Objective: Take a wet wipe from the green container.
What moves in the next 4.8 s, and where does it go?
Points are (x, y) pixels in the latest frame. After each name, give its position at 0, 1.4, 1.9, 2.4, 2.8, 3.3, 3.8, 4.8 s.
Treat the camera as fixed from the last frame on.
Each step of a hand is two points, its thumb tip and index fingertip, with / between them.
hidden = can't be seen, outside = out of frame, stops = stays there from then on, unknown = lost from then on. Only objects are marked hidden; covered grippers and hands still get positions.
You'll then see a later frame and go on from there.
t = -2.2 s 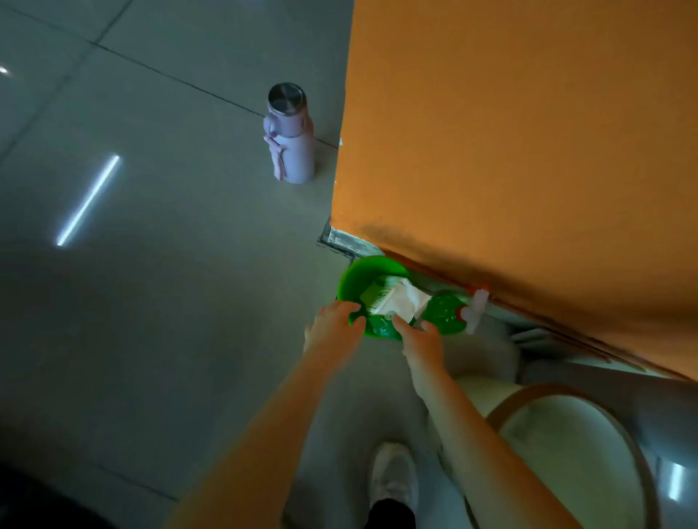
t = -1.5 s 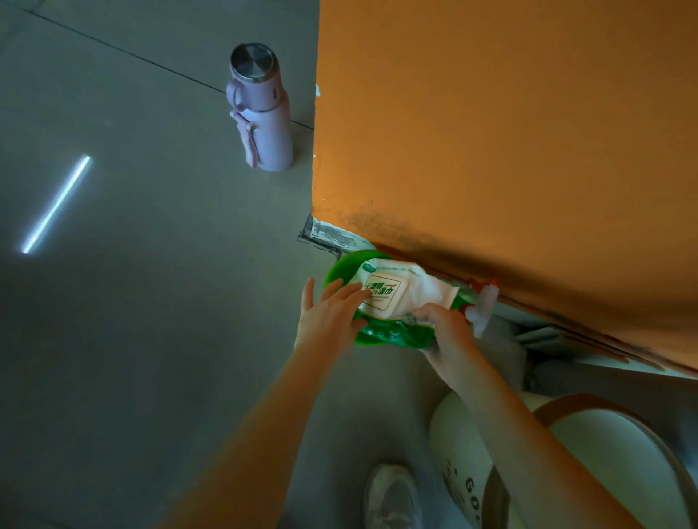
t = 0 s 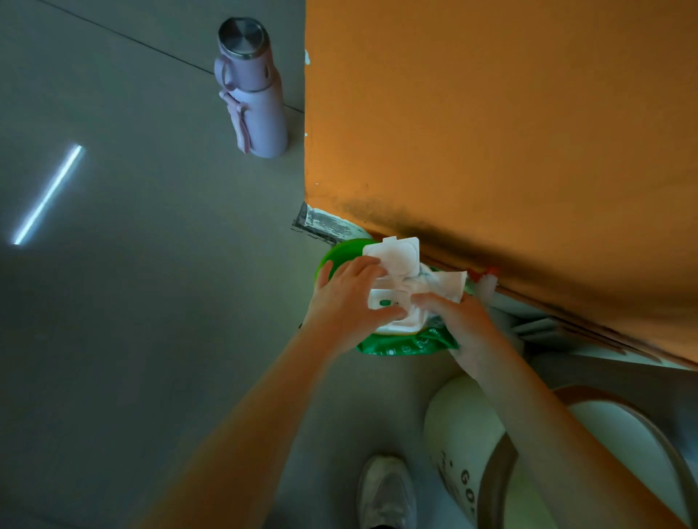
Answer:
green and white wet wipes pack: (406, 310) (392, 306) (373, 299) (368, 303) (369, 297) (369, 300) (370, 306) (375, 310)
left hand: (404, 304)/(388, 265) (342, 295)/(372, 258) (335, 290)/(347, 255) (340, 289)/(349, 255) (348, 289)/(326, 269) (336, 303)/(349, 291) (348, 302)/(350, 291) (361, 305)/(345, 266)
right hand: (404, 299)/(416, 275) (414, 294)/(419, 271) (386, 300)/(381, 302) (380, 327)/(387, 317) (375, 302)/(373, 307) (371, 289)/(366, 289) (377, 295)/(386, 307) (392, 305)/(397, 312)

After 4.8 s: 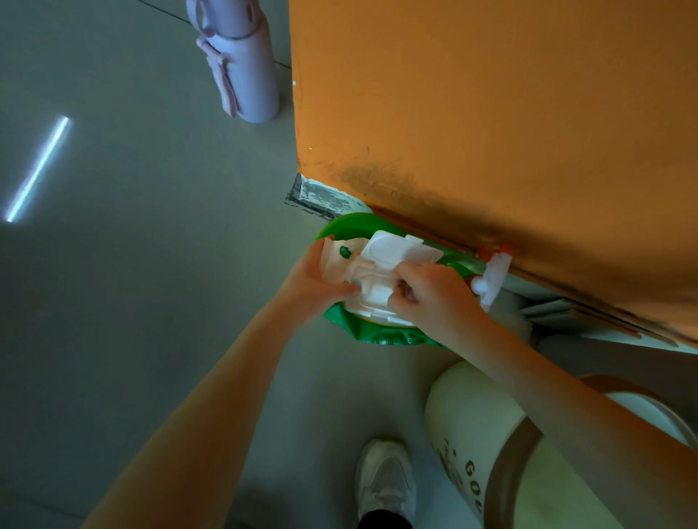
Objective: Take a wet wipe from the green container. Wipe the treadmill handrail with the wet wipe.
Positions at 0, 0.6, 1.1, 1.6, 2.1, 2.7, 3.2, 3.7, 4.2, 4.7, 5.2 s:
green and white wet wipes pack: (376, 292) (374, 290) (375, 286) (373, 285) (375, 280) (375, 281) (385, 274) (372, 275) (362, 282) (351, 292) (351, 292)
white wet wipe: hidden hidden hidden (425, 275) (441, 291) (440, 308) (445, 305) (412, 292) (413, 292) (372, 245) hidden
left hand: (361, 287)/(344, 244) (356, 281)/(345, 245) (354, 278)/(346, 247) (343, 274)/(330, 237) (342, 262)/(340, 238) (365, 271)/(310, 202) (354, 288)/(368, 277) (355, 312)/(349, 279) (352, 309)/(339, 262) (217, 296)/(225, 248) unknown
right hand: (395, 287)/(400, 294) (388, 280)/(390, 286) (389, 281)/(385, 287) (437, 244)/(423, 253) (426, 277)/(435, 278) (416, 282)/(417, 270) (421, 282)/(417, 269) (393, 275)/(386, 262) (404, 277)/(402, 276) (401, 238)/(398, 226) unknown

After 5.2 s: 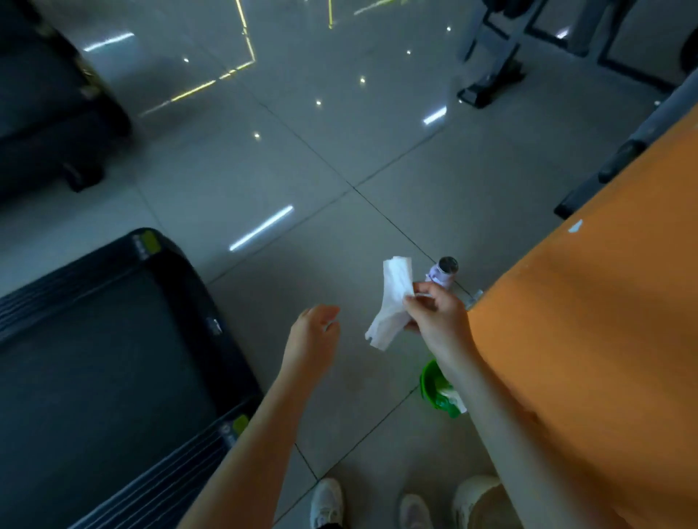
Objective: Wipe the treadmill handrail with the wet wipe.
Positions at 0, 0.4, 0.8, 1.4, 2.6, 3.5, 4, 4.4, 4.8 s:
white wet wipe: (393, 302) (137, 343) hidden hidden hidden hidden hidden hidden hidden
left hand: (334, 323)/(339, 314) (38, 378)/(50, 345) unknown
right hand: (405, 300)/(403, 292) (190, 304)/(132, 317) unknown

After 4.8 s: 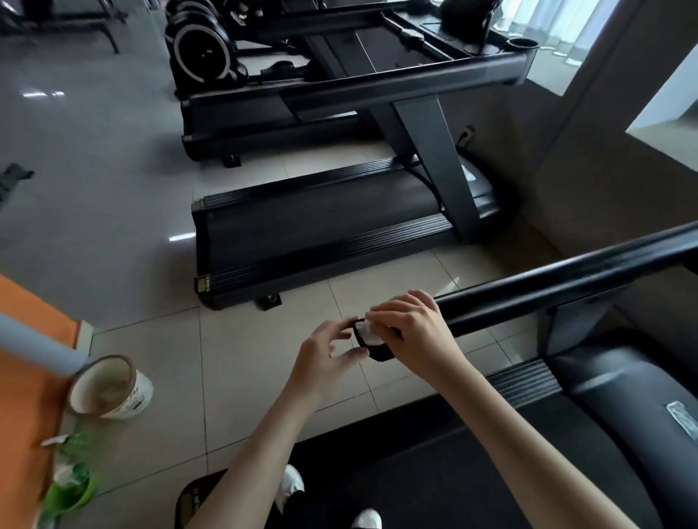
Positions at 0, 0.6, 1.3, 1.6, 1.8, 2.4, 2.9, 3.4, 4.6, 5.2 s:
white wet wipe: (370, 333) (374, 323) (377, 333) (385, 327) (394, 319) (412, 316) (409, 308) (409, 327) (457, 301) (460, 292)
left hand: (365, 350)/(359, 316) (365, 349)/(358, 314) (364, 340)/(362, 317) (362, 339)/(363, 317) (361, 338)/(367, 316) (361, 337)/(367, 316) (361, 336)/(367, 318) (365, 335)/(366, 321) (400, 332)/(398, 318) (404, 328)/(396, 319)
right hand: (374, 318)/(369, 320) (375, 312)/(377, 319) (385, 320)/(385, 327) (395, 315)/(393, 323) (399, 307)/(400, 322) (416, 307)/(415, 314) (416, 297)/(415, 307) (419, 318)/(416, 320) (460, 293)/(462, 306) (470, 288)/(468, 299)

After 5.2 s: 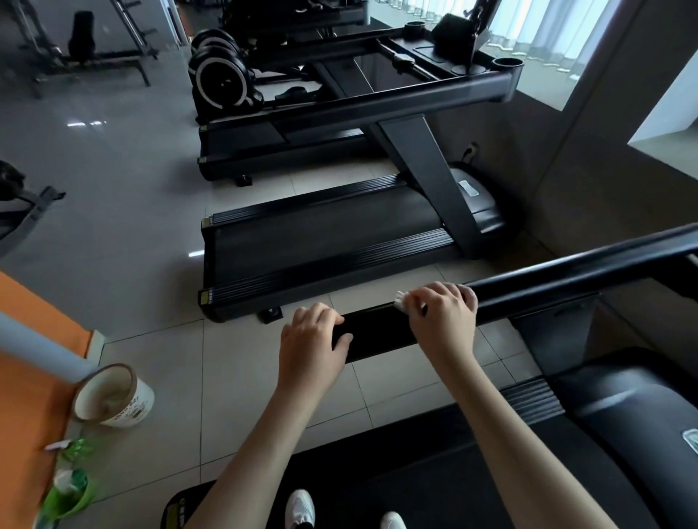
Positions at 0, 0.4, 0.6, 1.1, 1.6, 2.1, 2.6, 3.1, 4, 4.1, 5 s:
white wet wipe: (404, 301) (410, 307) (417, 314) (414, 306) (440, 303) (429, 315) (458, 294) (453, 309) (464, 304) (472, 304) (475, 299)
left hand: (346, 336)/(338, 326) (346, 337)/(338, 327) (346, 340)/(347, 325) (377, 340)/(375, 317) (380, 335)/(373, 318) (383, 336)/(373, 320) (381, 334)/(375, 318) (413, 330)/(412, 307) (420, 321)/(410, 309) (421, 320)/(410, 309) (432, 323)/(430, 303)
right hand: (413, 297)/(412, 309) (417, 304)/(416, 311) (428, 311)/(425, 312) (424, 297)/(421, 305) (448, 299)/(447, 306) (441, 316)/(436, 311) (470, 289)/(465, 296) (462, 310)/(459, 304) (476, 300)/(471, 300) (487, 302)/(481, 299) (489, 293)/(481, 297)

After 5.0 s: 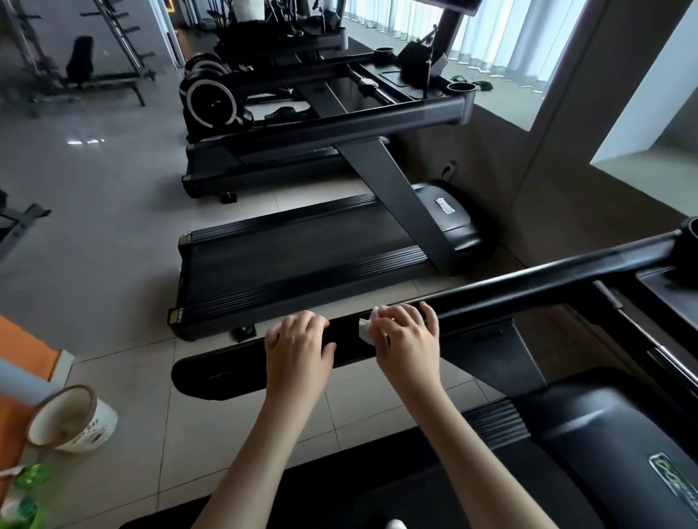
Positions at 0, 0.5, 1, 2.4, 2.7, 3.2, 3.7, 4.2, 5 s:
white wet wipe: (369, 328) (407, 314) (405, 314) (444, 314) (452, 293) (439, 302) (467, 302) (453, 297) (490, 295)
left hand: (328, 352)/(323, 332) (346, 351)/(342, 328) (348, 353)/(344, 328) (380, 340)/(382, 315) (386, 340)/(386, 317) (392, 335)/(384, 318) (396, 334)/(384, 319) (397, 335)/(384, 318) (429, 328)/(427, 304)
right hand: (380, 322)/(377, 326) (416, 314)/(412, 314) (416, 306)/(415, 315) (450, 317)/(449, 319) (462, 290)/(458, 303) (453, 292)/(450, 304) (475, 308)/(475, 307) (466, 288)/(459, 297) (501, 296)/(500, 295)

